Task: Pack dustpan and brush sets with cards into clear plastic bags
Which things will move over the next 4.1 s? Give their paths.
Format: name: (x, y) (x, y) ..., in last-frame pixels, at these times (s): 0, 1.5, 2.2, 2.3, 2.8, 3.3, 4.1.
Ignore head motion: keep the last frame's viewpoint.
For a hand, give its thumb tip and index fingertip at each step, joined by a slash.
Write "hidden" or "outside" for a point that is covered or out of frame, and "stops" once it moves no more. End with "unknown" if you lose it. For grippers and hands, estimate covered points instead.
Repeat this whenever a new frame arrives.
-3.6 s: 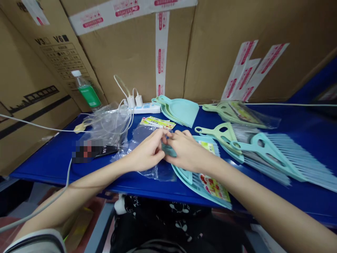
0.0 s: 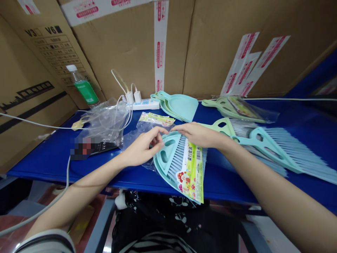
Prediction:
blue dustpan and brush set with card: (179, 160) (187, 160) (181, 155) (181, 154) (182, 157) (178, 154) (168, 138)
clear plastic bag: (145, 141) (144, 142) (145, 146) (145, 147) (149, 149) (152, 147) (156, 144)
left hand: (164, 144)/(169, 137) (164, 146)/(170, 142) (135, 124)/(139, 125) (134, 128)/(139, 131) (146, 135)/(147, 139) (143, 135)/(141, 140) (133, 130)/(132, 138)
right hand: (177, 130)/(166, 136) (179, 129)/(193, 136) (176, 127)/(186, 134) (176, 126)/(187, 133) (174, 129)/(186, 138) (180, 125)/(179, 129) (179, 127)/(183, 113)

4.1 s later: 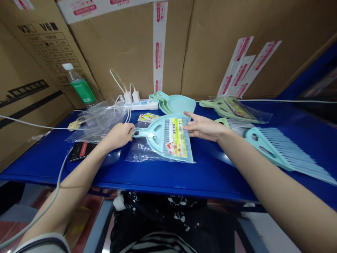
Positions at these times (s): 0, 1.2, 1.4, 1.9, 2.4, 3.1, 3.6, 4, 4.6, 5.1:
blue dustpan and brush set with card: (167, 138) (164, 146) (165, 147) (166, 139) stops
clear plastic bag: (155, 144) (174, 157) (175, 157) (167, 148) (167, 145) (167, 143) (169, 143) (169, 143) (168, 142) (167, 141)
left hand: (132, 131)/(131, 139) (158, 152)/(162, 146) (156, 173)/(163, 163) (144, 145)/(151, 155) (162, 184)/(172, 156) (147, 156)/(144, 162) (145, 151)/(138, 155) (151, 148)/(144, 150) (147, 144)/(160, 145) (150, 145)/(161, 146)
right hand: (179, 127)/(181, 113) (195, 141)/(189, 141) (197, 139)/(191, 139) (195, 142)/(198, 147) (188, 139)/(192, 143) (194, 156)/(195, 154) (188, 148)/(193, 149) (187, 146)/(191, 148) (183, 140)/(177, 146) (180, 148)/(180, 152)

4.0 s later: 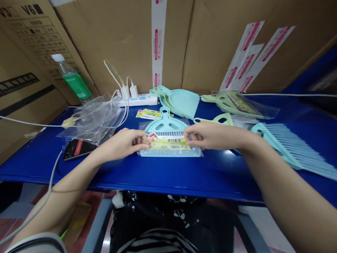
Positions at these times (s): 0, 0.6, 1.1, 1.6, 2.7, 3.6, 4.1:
blue dustpan and brush set with card: (167, 137) (167, 135) (166, 135) (168, 136) (169, 145) (173, 148) (170, 135)
clear plastic bag: (169, 141) (168, 139) (166, 138) (168, 138) (170, 148) (175, 151) (173, 137)
left hand: (150, 146)/(142, 148) (145, 142)/(160, 142) (149, 143)/(160, 143) (139, 139)/(142, 146) (142, 145)/(141, 145) (150, 157)/(146, 157) (154, 171)/(159, 164)
right hand: (188, 144)/(192, 146) (184, 137)/(177, 143) (181, 146)/(180, 149) (190, 139)/(198, 148) (205, 118)/(202, 123) (188, 138)/(182, 124) (189, 109)/(184, 101)

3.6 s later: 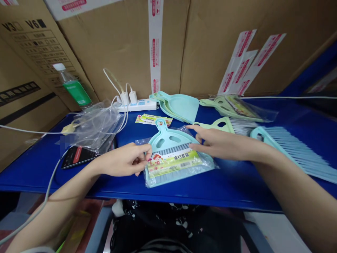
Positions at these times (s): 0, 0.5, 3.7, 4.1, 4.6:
blue dustpan and brush set with card: (173, 155) (169, 141) (228, 103) (233, 101) (233, 101)
clear plastic bag: (175, 158) (171, 145) (236, 104) (251, 100) (251, 100)
left hand: (150, 164)/(146, 165) (154, 179)/(159, 171) (156, 164)/(162, 170) (155, 159)/(159, 164) (150, 144)/(157, 142)
right hand: (187, 144)/(181, 129) (187, 115)/(183, 107) (227, 105)/(231, 103) (209, 116)/(204, 110) (217, 126)/(205, 122)

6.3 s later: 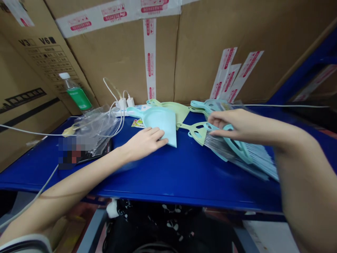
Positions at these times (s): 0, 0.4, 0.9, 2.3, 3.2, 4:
light blue dustpan: (160, 123) (156, 143) (161, 158) (162, 168) (165, 163) (166, 164)
light blue hand brush: (246, 148) (235, 135) (230, 134) (175, 160) (165, 160) (165, 161)
green hand brush with grey bristles: (208, 136) (213, 142) stops
left hand: (162, 139)/(164, 140) (157, 164)/(161, 164) (156, 183)/(165, 185) (129, 134)/(128, 141) (148, 144)/(140, 151) (147, 150)/(142, 154)
right hand: (207, 131)/(211, 130) (191, 133)/(183, 130) (182, 130)/(188, 126) (141, 151)/(141, 143) (147, 157)/(142, 139) (150, 163)/(142, 143)

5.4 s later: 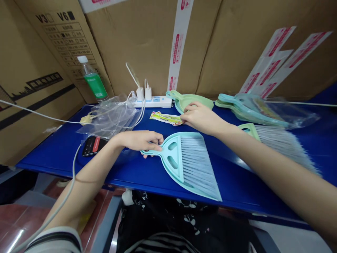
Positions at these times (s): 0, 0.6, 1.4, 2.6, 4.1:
yellow-green printed card: (168, 119) (187, 126) (198, 161) (197, 164) (198, 165)
green hand brush with grey bristles: (259, 137) (259, 137) (259, 137) (261, 150) (278, 145)
left hand: (166, 152)/(155, 149) (167, 152)/(157, 150) (166, 150)/(157, 149) (165, 151)/(156, 151) (128, 120)/(123, 120)
right hand: (181, 119)/(182, 125) (200, 134)/(194, 141) (198, 173)/(184, 138) (219, 134)/(213, 132) (186, 131)/(185, 139)

